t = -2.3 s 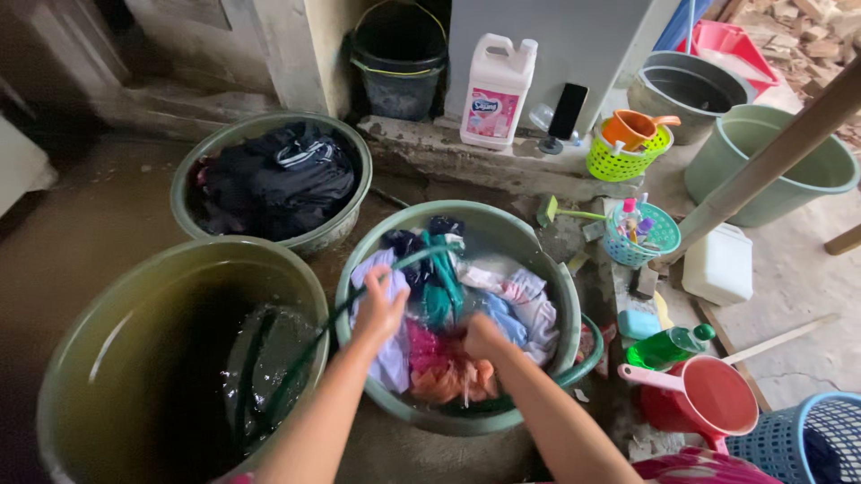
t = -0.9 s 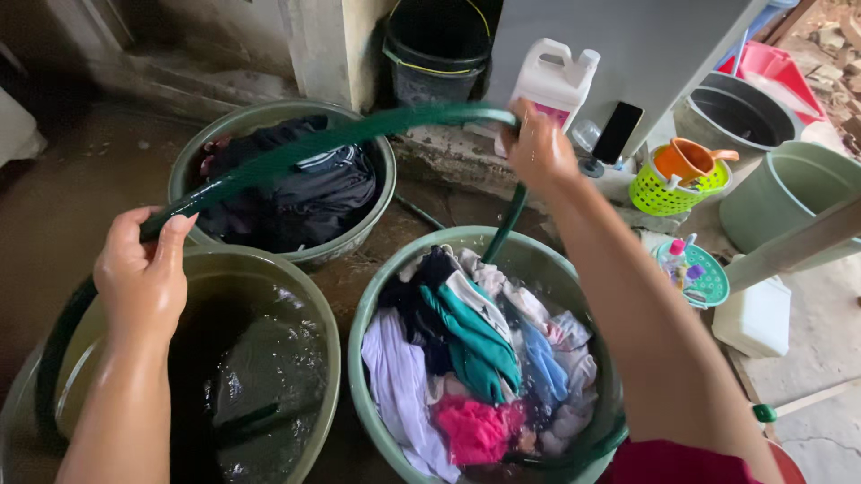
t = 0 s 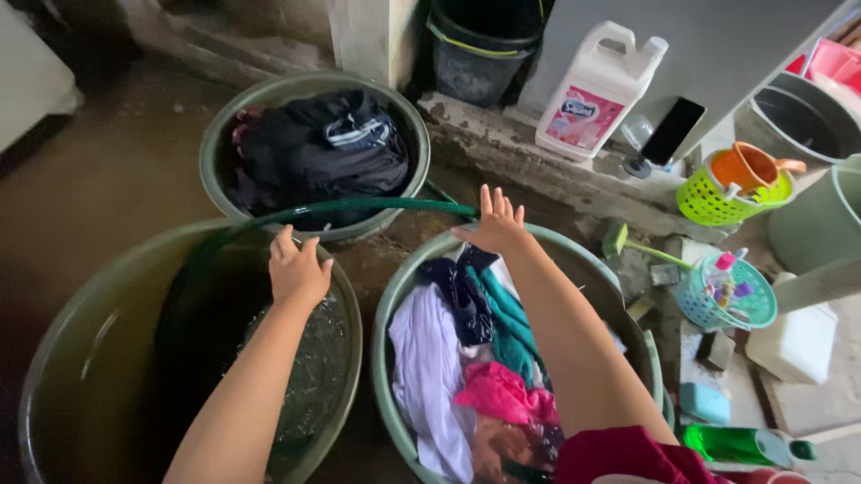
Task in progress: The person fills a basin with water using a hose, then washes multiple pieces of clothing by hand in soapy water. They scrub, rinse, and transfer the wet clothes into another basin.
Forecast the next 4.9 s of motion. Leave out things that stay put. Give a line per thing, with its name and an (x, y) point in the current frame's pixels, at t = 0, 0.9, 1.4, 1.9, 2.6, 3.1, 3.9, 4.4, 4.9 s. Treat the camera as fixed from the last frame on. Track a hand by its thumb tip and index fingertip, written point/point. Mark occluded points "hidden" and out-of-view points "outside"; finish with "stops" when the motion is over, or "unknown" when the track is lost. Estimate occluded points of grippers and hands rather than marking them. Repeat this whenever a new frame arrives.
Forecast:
green hose: (336, 204) (351, 277) stops
light blue garment: hidden hidden (557, 391) (600, 374) (484, 360) (500, 354) (491, 332) (523, 311) (500, 323)
left hand: (332, 264)/(317, 240) outside/(466, 444) (467, 457)/(456, 445) (577, 425)/(557, 385) (461, 384)/(459, 384) (508, 313)/(511, 305) (498, 296)/(520, 308) (509, 291)/(527, 300) (509, 335)/(506, 319)
right hand: (457, 231)/(485, 175) (532, 378)/(533, 367) (563, 396)/(564, 382) (679, 335)/(701, 368) (512, 414)/(503, 384) (504, 425)/(522, 350) (496, 408)/(494, 360) (579, 358)/(560, 310) (517, 355)/(528, 317)

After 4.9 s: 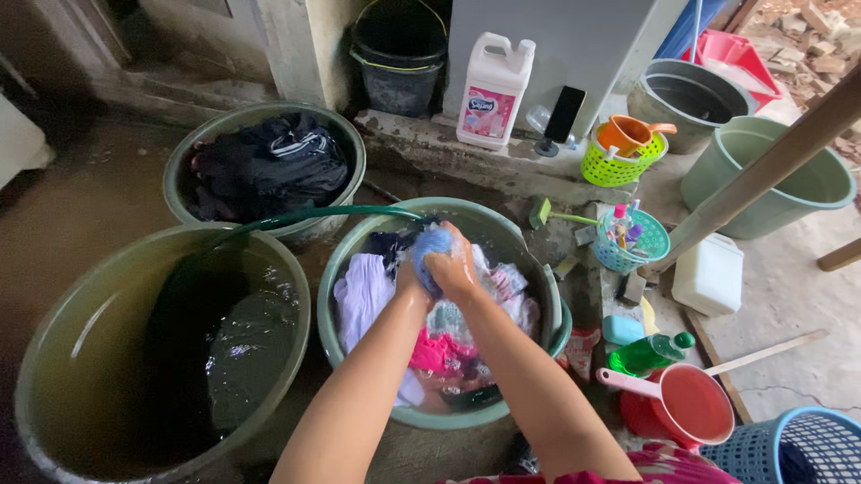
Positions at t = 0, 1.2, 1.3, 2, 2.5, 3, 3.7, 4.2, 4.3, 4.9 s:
light blue garment: (432, 253) (438, 249) (438, 252) (449, 253) (432, 263) (409, 277) (217, 322) (249, 331) stops
bright pink garment: (439, 352) (439, 352) (439, 352) (439, 352) (439, 352) (439, 352) (428, 335) (453, 257) (451, 258) (431, 314)
left hand: (440, 259)/(435, 247) (431, 242)/(447, 254) (433, 248)/(445, 257) (446, 265)/(459, 263) (410, 265)/(448, 273) (446, 302)/(442, 300) (296, 275)/(291, 272) (439, 275)/(435, 238) (431, 272)/(432, 232) (413, 320)/(413, 318)
right hand: (431, 256)/(438, 229) (438, 297)/(446, 275) (442, 297)/(450, 278) (467, 242)/(443, 251) (434, 263)/(425, 260) (409, 282)/(415, 278) (438, 327)/(432, 316) (481, 264)/(473, 214) (493, 275)/(486, 223) (466, 332)/(463, 330)

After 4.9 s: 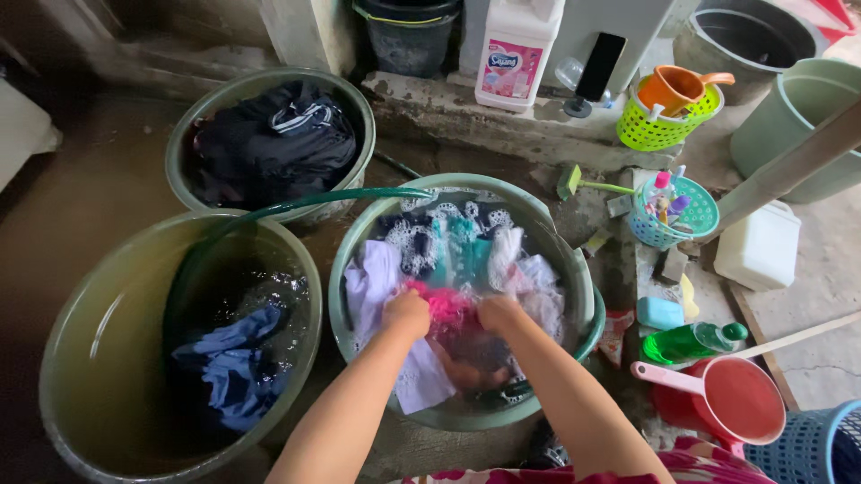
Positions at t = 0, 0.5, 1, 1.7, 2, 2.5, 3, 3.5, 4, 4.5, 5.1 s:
bright pink garment: (445, 305) (477, 237) (427, 297) (463, 260) (459, 256) (444, 277) (431, 279) (204, 363) stops
lavender shirt: (379, 296) (379, 296) (379, 296) (379, 296) (379, 296) (379, 296) (379, 296) (391, 310) (417, 252) (427, 308) (399, 179)
left hand: (426, 311)/(426, 308) (434, 142)/(448, 133) (432, 237)/(446, 242) (436, 223)/(453, 228) (435, 221)/(452, 224) (413, 222)/(453, 240) (402, 248)/(408, 252) (269, 289)/(277, 284) (401, 321)/(375, 274) (421, 274)/(418, 262) (334, 44)/(338, 47)
right hand: (483, 320)/(480, 316) (458, 307)/(456, 285) (418, 292)/(424, 258) (465, 235)/(466, 227) (455, 237)/(466, 236) (430, 249)/(434, 240) (445, 244)/(442, 234) (415, 343)/(420, 334) (469, 163)/(471, 143) (475, 266)/(479, 234) (466, 170)/(463, 158)

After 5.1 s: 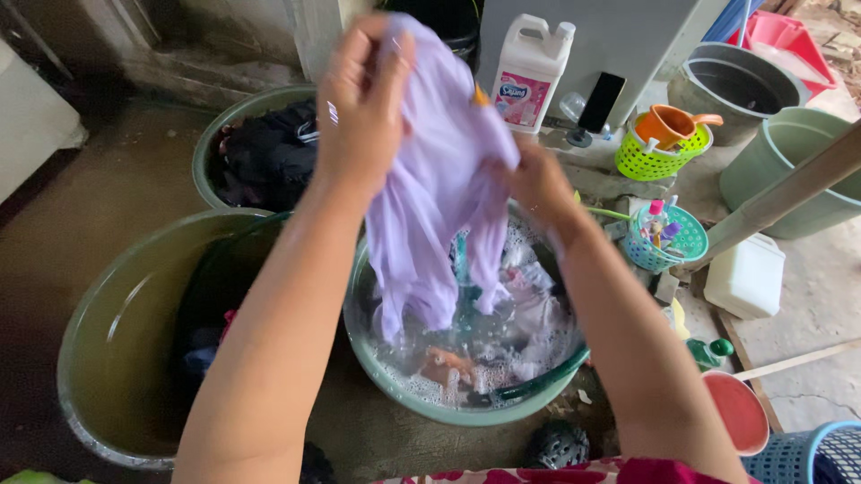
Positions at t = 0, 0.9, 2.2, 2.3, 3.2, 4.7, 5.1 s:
lavender shirt: (430, 175) (454, 303) (469, 286) (455, 309) (453, 300) (450, 330) (457, 294)
left hand: (412, 47)/(412, 51) (438, 377)/(438, 365) (423, 245)/(420, 232) (411, 284)/(408, 276) (398, 264)/(396, 262) (432, 264)/(450, 270) (443, 243)/(449, 243)
right hand: (489, 172)/(486, 161) (485, 288)/(494, 276) (524, 246)/(537, 251) (498, 297)/(498, 294) (502, 272)/(504, 267) (428, 306)/(429, 280) (458, 224)/(455, 226)

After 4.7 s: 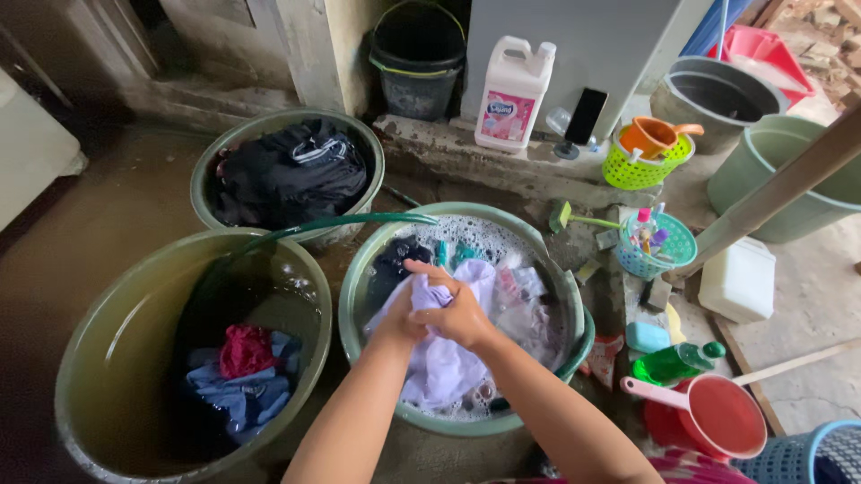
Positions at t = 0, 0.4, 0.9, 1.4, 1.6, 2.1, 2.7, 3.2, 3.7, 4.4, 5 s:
lavender shirt: (441, 336) (447, 301) (483, 255) (462, 252) (473, 255) (430, 289) (434, 304) (427, 262) (449, 265) (437, 281) (433, 303)
left hand: (426, 271)/(444, 276) (436, 249)/(443, 249) (422, 234)/(433, 237) (405, 225)/(437, 228) (414, 245)/(433, 248) (393, 298)/(372, 281) (396, 317)/(373, 296) (392, 234)/(444, 245) (418, 256)/(437, 253) (397, 246)/(436, 243) (457, 284)/(455, 270)
right hand: (420, 313)/(420, 287) (447, 231)/(445, 233) (426, 239)/(433, 205) (407, 229)/(404, 237) (437, 211)/(428, 234) (454, 289)/(452, 257) (465, 287)/(468, 281) (443, 277)/(417, 260) (492, 278)/(487, 270) (480, 250)/(444, 251) (419, 253)/(425, 240)

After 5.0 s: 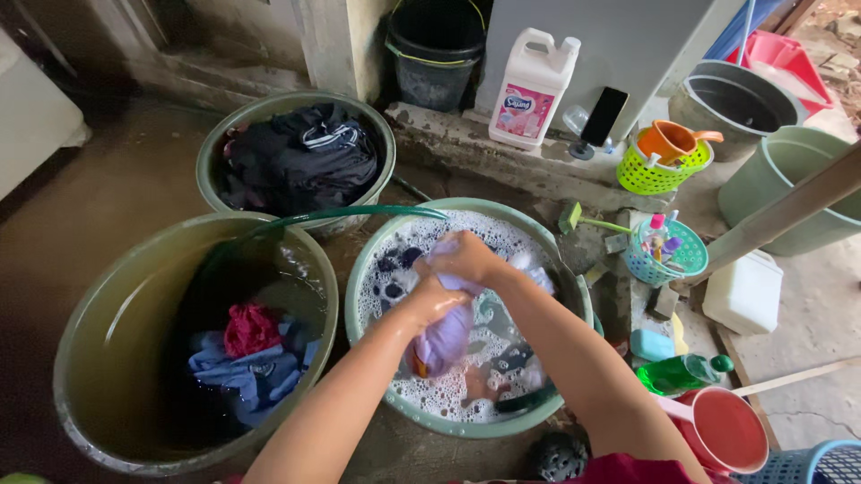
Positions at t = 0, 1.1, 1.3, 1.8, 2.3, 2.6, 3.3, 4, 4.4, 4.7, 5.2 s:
lavender shirt: (444, 312) (450, 321) (412, 286) (468, 273) (404, 279) (233, 270) (213, 320) stops
small dark navy garment: (397, 272) (397, 272) (397, 272) (397, 272) (397, 272) (397, 272) (384, 296) (417, 282) (403, 278) (426, 276) (247, 294)
left hand: (470, 295)/(468, 280) (449, 286)/(443, 288) (392, 255)/(409, 258) (489, 297)/(482, 261) (405, 310)/(392, 276) (275, 291)/(231, 265) (396, 313)/(386, 306) (408, 264)/(423, 265) (401, 262)/(432, 272) (416, 274)/(425, 283) (228, 279)/(246, 277)
right hand: (433, 261)/(439, 248) (426, 280)/(437, 247) (443, 348)/(446, 275) (473, 237)/(460, 246) (459, 264)/(453, 273) (436, 287)/(436, 276) (410, 289)/(423, 281) (449, 266)/(435, 259) (398, 287)/(414, 276) (426, 256)/(430, 260) (459, 389)/(456, 370)

